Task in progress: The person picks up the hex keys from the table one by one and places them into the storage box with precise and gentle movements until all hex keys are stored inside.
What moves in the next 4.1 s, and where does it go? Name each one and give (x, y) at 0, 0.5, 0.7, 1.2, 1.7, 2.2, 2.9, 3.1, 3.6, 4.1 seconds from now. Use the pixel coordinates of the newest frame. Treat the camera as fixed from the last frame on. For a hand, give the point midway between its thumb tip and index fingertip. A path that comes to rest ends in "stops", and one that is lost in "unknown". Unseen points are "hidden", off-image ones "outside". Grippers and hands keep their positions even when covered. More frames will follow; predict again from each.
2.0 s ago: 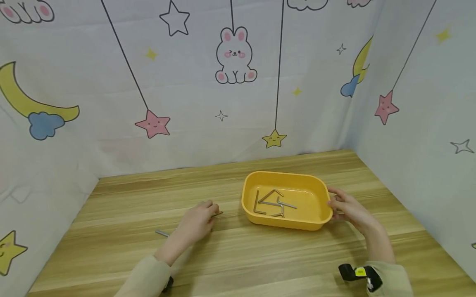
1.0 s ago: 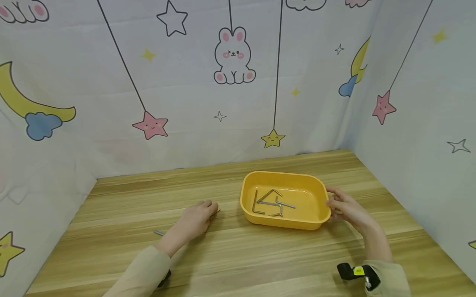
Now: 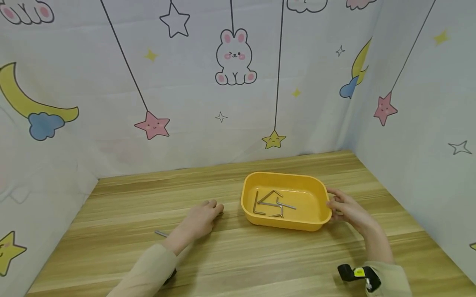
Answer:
left hand: (214, 213) (215, 215) (216, 215) (222, 216) (231, 214) (243, 208) (259, 202) (266, 199) (277, 198) (284, 200)

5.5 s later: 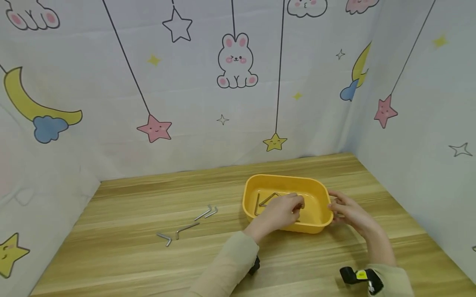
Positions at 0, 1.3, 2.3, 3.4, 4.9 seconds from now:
left hand: (295, 208) (288, 205) (280, 216) (258, 212) (208, 209)

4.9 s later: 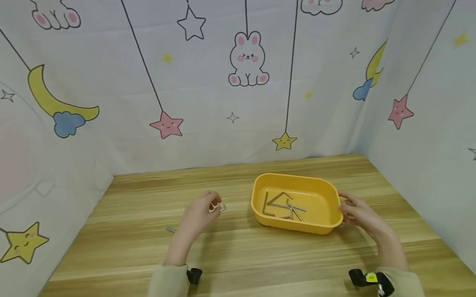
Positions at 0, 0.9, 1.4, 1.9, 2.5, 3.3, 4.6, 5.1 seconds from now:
left hand: (217, 205) (200, 217) (200, 220) (199, 220) (200, 219) (200, 219) (206, 216) (214, 213)

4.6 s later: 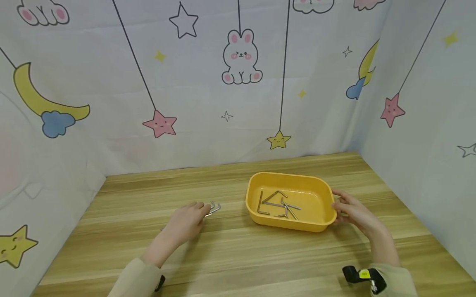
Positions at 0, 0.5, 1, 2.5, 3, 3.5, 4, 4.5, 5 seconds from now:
long steel hex key: hidden hidden (227, 209) hidden hidden hidden hidden (283, 197) (283, 196)
left hand: (200, 216) (208, 212) (220, 210) (253, 200) (265, 199) (275, 199) stops

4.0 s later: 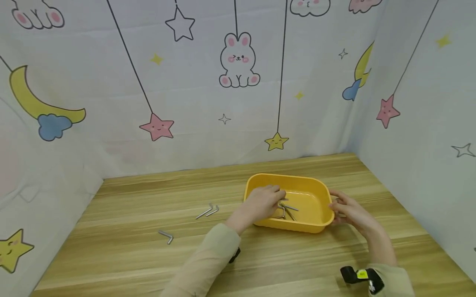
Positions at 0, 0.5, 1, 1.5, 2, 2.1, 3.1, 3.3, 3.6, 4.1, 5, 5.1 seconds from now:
left hand: (276, 199) (275, 199) (274, 199) (274, 199) (274, 197) (274, 197) (269, 197) (266, 199) (262, 200) (256, 199) (232, 192) (231, 193)

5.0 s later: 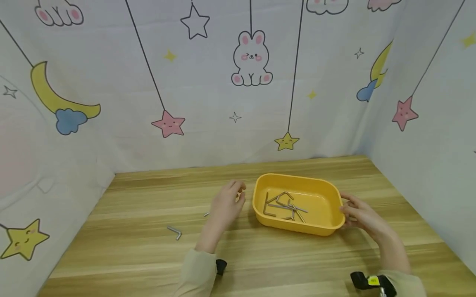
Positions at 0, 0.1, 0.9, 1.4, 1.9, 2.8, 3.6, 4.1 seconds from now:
left hand: (241, 191) (240, 192) (232, 199) (229, 201) (228, 204) (229, 204) (230, 206) (231, 208)

